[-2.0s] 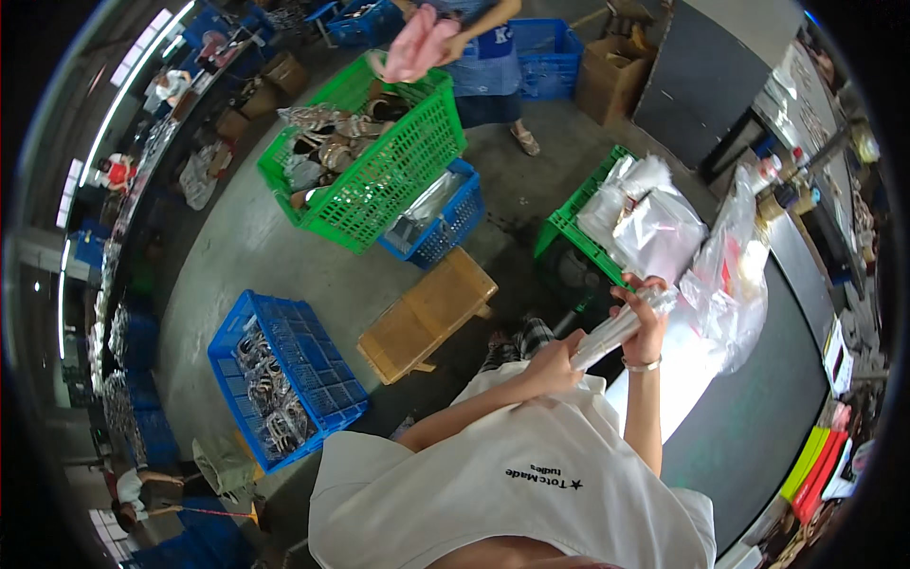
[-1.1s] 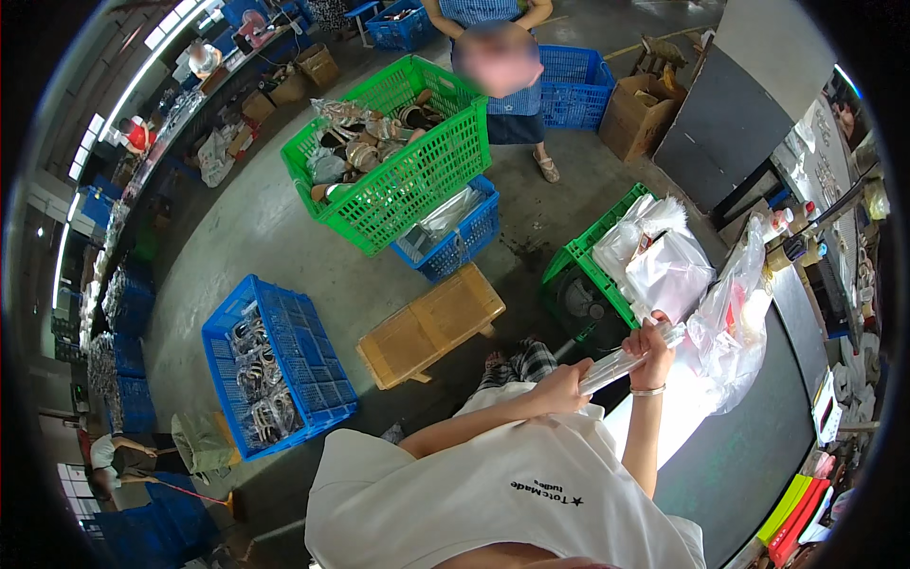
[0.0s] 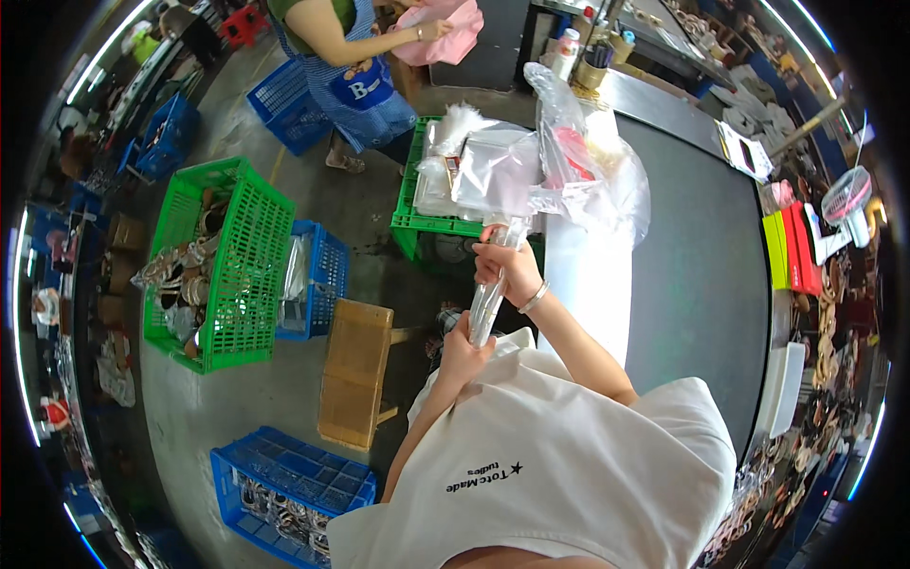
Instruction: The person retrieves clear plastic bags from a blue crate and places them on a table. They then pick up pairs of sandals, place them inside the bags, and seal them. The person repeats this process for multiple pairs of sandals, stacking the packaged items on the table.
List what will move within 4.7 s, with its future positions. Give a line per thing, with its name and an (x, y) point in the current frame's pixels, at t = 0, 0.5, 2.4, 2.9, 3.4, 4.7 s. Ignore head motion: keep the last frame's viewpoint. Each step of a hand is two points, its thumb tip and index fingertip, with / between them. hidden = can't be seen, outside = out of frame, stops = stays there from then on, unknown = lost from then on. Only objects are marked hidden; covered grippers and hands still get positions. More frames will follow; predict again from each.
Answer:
bundle of folded clear plastic bags: (493, 282) (494, 285) (492, 282) (492, 283) (493, 282) (303, 151)
small red snack wrapper: (452, 168) (452, 168) (452, 168) (452, 168) (452, 168) (461, 140)
left hand: (493, 336)/(480, 324) (492, 335)/(480, 324) (494, 333)/(482, 319) (494, 333)/(481, 319) (495, 332)/(484, 317) (340, 191)/(334, 195)
right hand: (477, 249)/(486, 240) (479, 247)/(487, 240) (478, 242)/(487, 234) (477, 242)/(487, 235) (477, 242)/(487, 235) (476, 157)/(484, 163)

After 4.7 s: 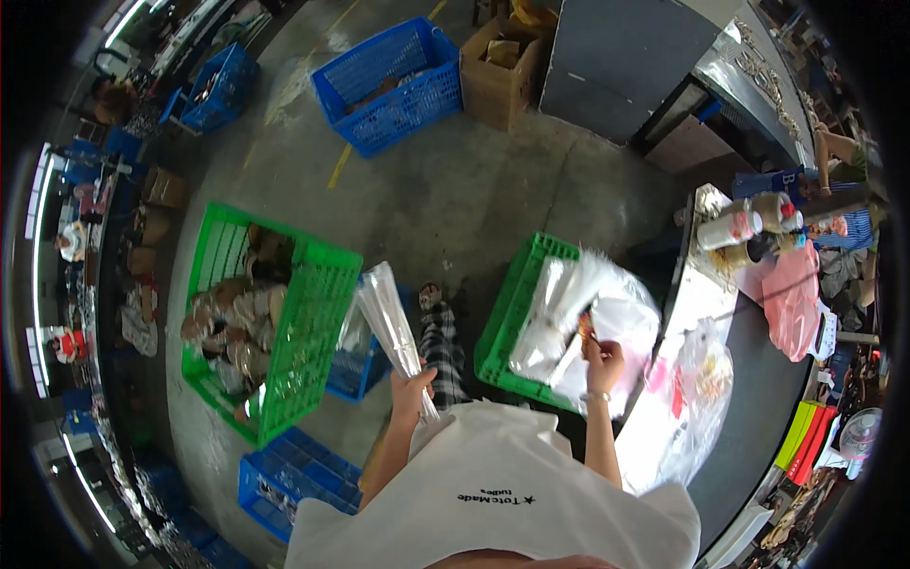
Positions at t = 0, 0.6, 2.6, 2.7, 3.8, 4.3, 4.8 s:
bundle of folded clear plastic bags: (394, 334) (347, 174) (719, 285) (723, 285) (717, 274) stops
small red snack wrapper: (586, 329) (511, 130) hidden hidden hidden hidden hidden
translucent shopping bag with bananas: (697, 398) (697, 398) (697, 398) (697, 398) (697, 398) (704, 423) (696, 431)
left hand: (435, 372)/(425, 363) (367, 216)/(361, 214) (502, 151)/(499, 156) (497, 151)/(495, 156) (521, 295)/(523, 296) (697, 396)/(701, 393) (672, 413)/(670, 401)
right hand: (592, 341)/(596, 347) (526, 150)/(527, 150) (687, 258)/(685, 292) (688, 254)/(687, 291) (617, 458)/(623, 454) (698, 447)/(726, 436) (675, 465)/(731, 457)

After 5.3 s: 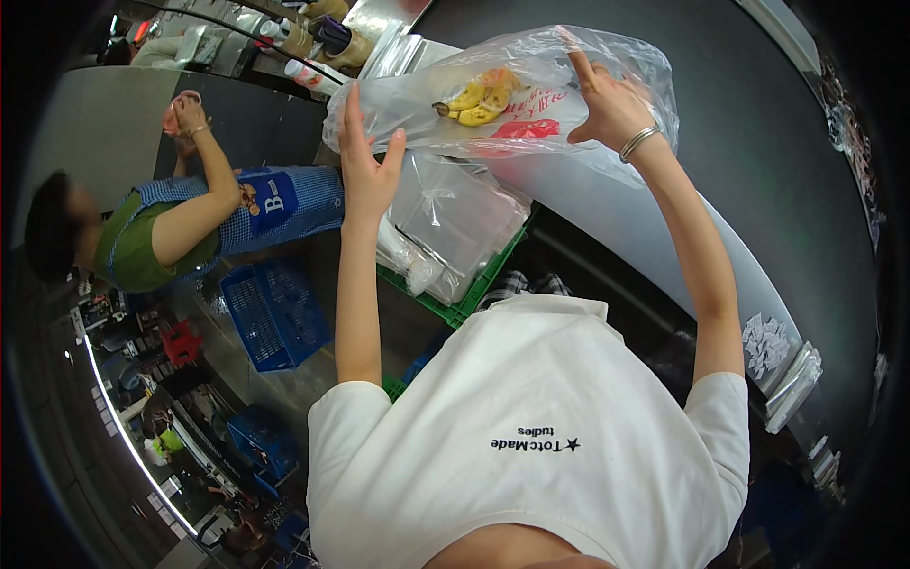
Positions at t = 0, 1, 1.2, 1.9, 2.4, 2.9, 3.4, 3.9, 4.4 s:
translucent shopping bag with bananas: (512, 102) (508, 72) (518, 66) (544, 77) (537, 68) (515, 106) (470, 70) (381, 16) (382, 66)
left hand: (400, 132)/(356, 89) (420, 132)/(367, 105) (448, 88)/(393, 63) (495, 54)/(486, 43) (465, 32)/(456, 15) (547, 98)/(513, 66) (426, 50)/(415, 29) outside (372, 68)/(362, 61)
right hand: (578, 134)/(564, 43) (562, 76)/outside (567, 69)/outside (564, 88)/(547, 75) (640, 58)/(656, 20) (512, 115)/(512, 95) (591, 129)/(589, 112) (666, 195)/(667, 186) (672, 204)/(675, 196)

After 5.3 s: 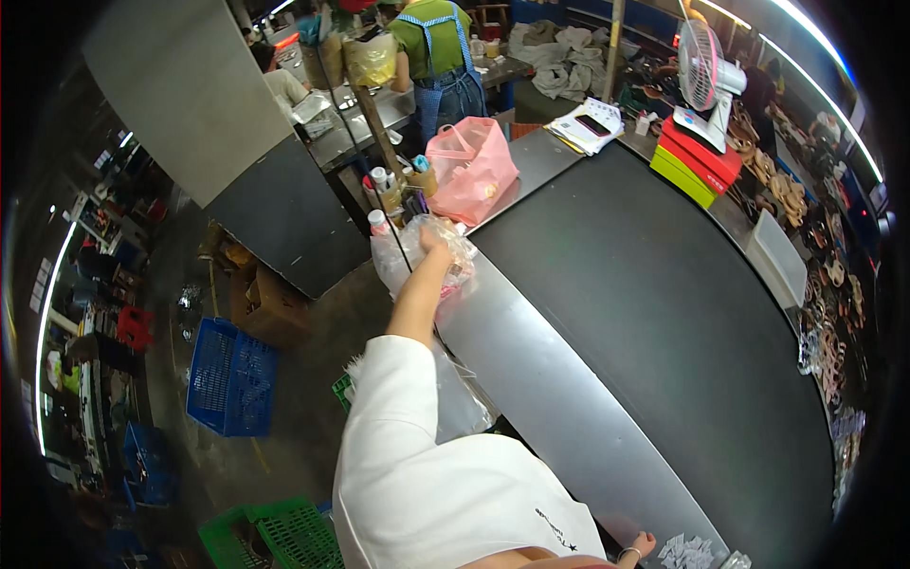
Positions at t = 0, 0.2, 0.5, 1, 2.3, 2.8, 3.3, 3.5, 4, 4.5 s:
small white desiccant packet: hidden hidden hidden hidden hidden hidden hidden (750, 564) (651, 479) (622, 503)
left hand: (455, 249)/(453, 238) (543, 267)/(541, 253) (587, 482)/(584, 474) (599, 527)/(599, 517) unknown
right hand: (641, 534)/(648, 535) (644, 545)/(651, 547) (667, 542)/(680, 550) (651, 548)/(664, 552) unknown

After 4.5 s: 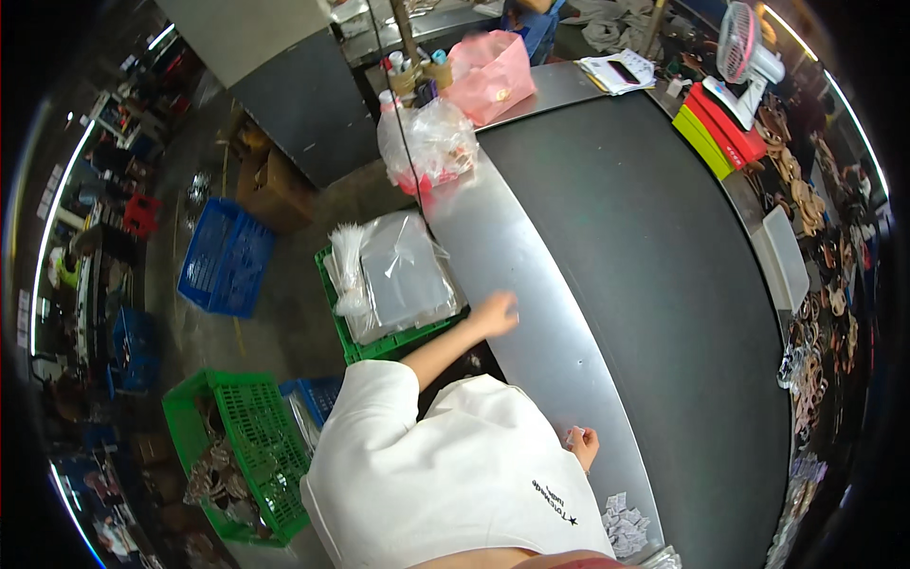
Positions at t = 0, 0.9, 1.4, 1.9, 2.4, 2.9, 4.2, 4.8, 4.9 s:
small white desiccant packet: (572, 437) hidden hidden hidden hidden hidden hidden (584, 473) (584, 473)
left hand: (513, 313)/(510, 299) (502, 330)/(499, 272) (499, 332)/(498, 272) unknown
right hand: (576, 427)/(578, 431) (596, 444)/(596, 453) (596, 444)/(594, 455) (595, 442)/(594, 453) (592, 440)/(590, 447) (585, 437)/(585, 446) (594, 444)/(593, 453) (680, 428)/(683, 430) (717, 371)/(720, 370)

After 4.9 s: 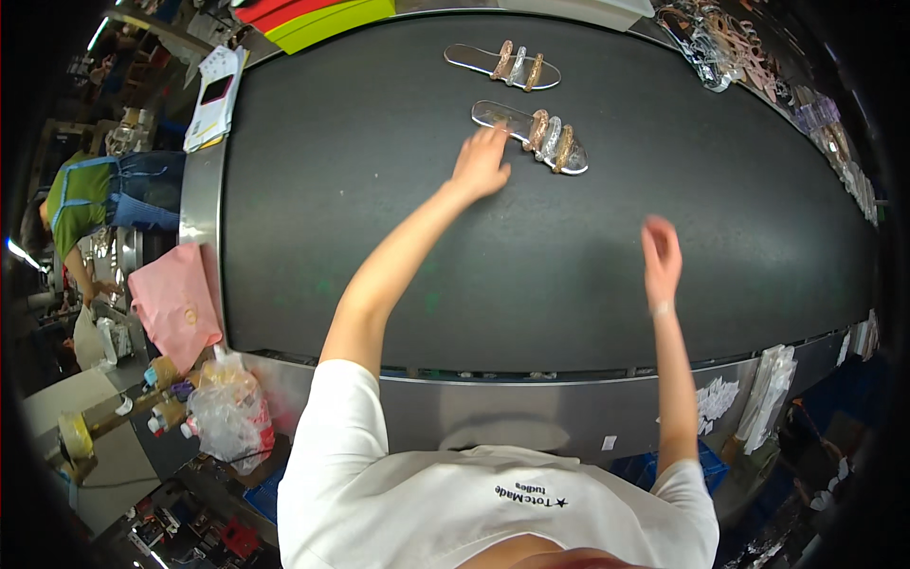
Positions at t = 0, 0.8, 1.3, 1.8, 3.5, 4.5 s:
metallic three-strap sandal: (530, 137) (379, 259) (352, 433) (386, 468) (451, 423) (451, 423)
metallic three-strap sandal: (503, 65) (592, 263) (509, 430) stops
clear plastic packaging bag: hidden hidden hidden hidden (352, 480) (421, 479)
left hand: (508, 166)/(509, 131) (408, 331)/(369, 319) (350, 494)/(360, 482) (384, 534)/(378, 517) (338, 482)/(343, 483) (392, 475)/(398, 485)
right hand: (646, 233)/(648, 222) (638, 200)/(613, 219) (473, 438)/(468, 407) (375, 522)/(394, 515) (453, 464)/(448, 445) (436, 486)/(448, 479)

